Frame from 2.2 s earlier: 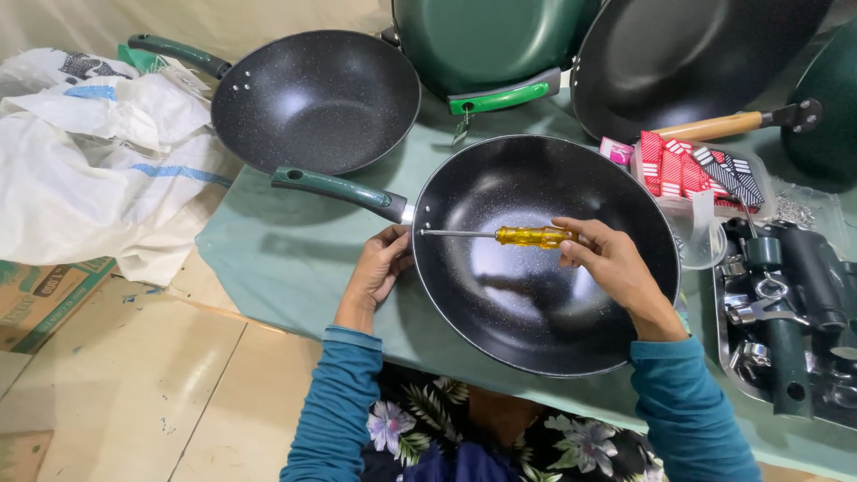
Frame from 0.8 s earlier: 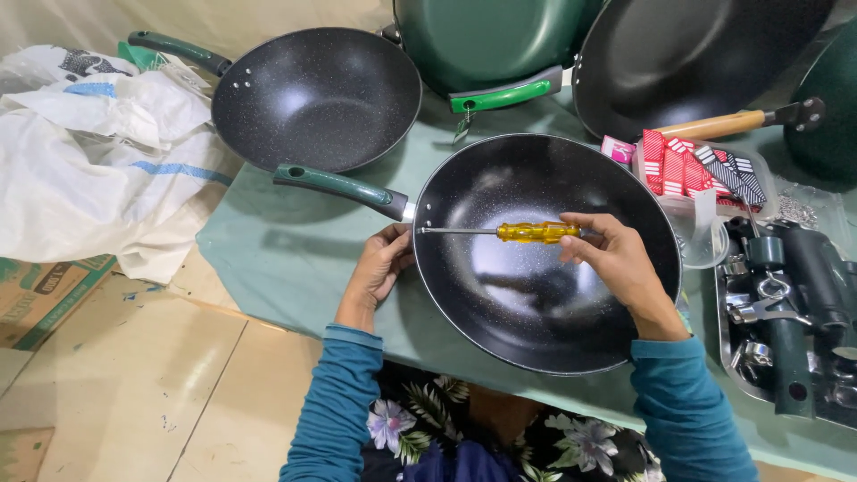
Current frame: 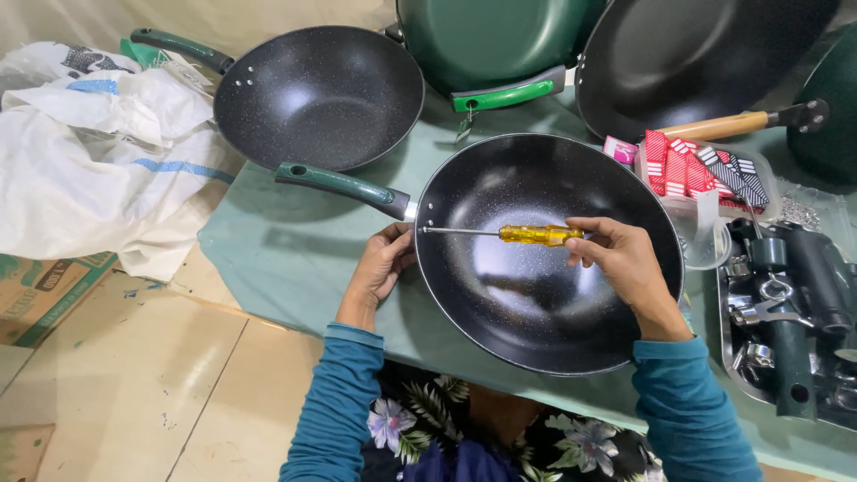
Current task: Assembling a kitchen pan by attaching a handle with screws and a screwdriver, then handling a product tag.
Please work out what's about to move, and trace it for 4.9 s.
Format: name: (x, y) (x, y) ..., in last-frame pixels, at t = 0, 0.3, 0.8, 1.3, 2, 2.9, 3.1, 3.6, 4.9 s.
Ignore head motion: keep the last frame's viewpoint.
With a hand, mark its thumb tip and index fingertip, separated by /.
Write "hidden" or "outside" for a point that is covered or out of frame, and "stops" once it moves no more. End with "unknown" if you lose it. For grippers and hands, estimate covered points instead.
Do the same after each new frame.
yellow-handled screwdriver: (508, 233) (507, 234) (506, 232) (506, 231) (507, 233) (506, 236) (505, 236) (703, 291) (720, 328)
left hand: (418, 229)/(419, 229) (418, 229)/(419, 229) (418, 228)/(419, 230) (417, 228)/(418, 230) (418, 227)/(419, 229) (418, 226)/(419, 228) (406, 238)/(408, 232) (617, 342)/(635, 326) (687, 406)/(702, 366)
right hand: (567, 246)/(571, 224) (571, 230)/(566, 227) (568, 240)/(570, 217) (563, 244)/(562, 223) (569, 233)/(561, 228) (561, 243)/(558, 227) (561, 243)/(561, 224) (751, 348)/(773, 338) (683, 364)/(686, 344)

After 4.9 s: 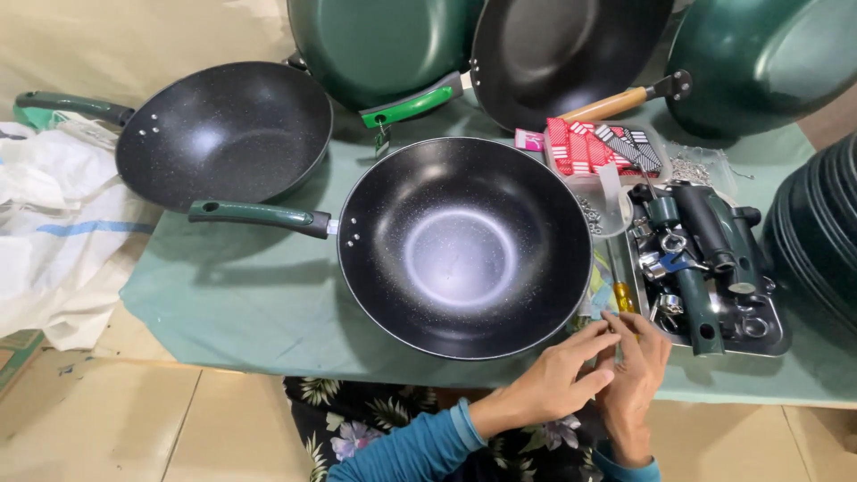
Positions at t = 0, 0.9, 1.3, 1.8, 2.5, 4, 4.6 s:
black speckled wok with dark green handle: (465, 248) (469, 287) (465, 311) (445, 336) (405, 340) (424, 313) (411, 271)
left hand: (609, 371)/(619, 330) (480, 416)/(466, 398) (408, 396)/(397, 398) (332, 384)/(324, 341) (274, 360)/(255, 311) (313, 239)/(313, 214) (320, 351)/(282, 318)
right hand: (610, 332)/(608, 313) (585, 249)/(582, 235) (596, 305)/(593, 277) (574, 376)/(587, 337) (529, 370)/(546, 331) (568, 283)/(579, 255) (527, 304)/(530, 273)

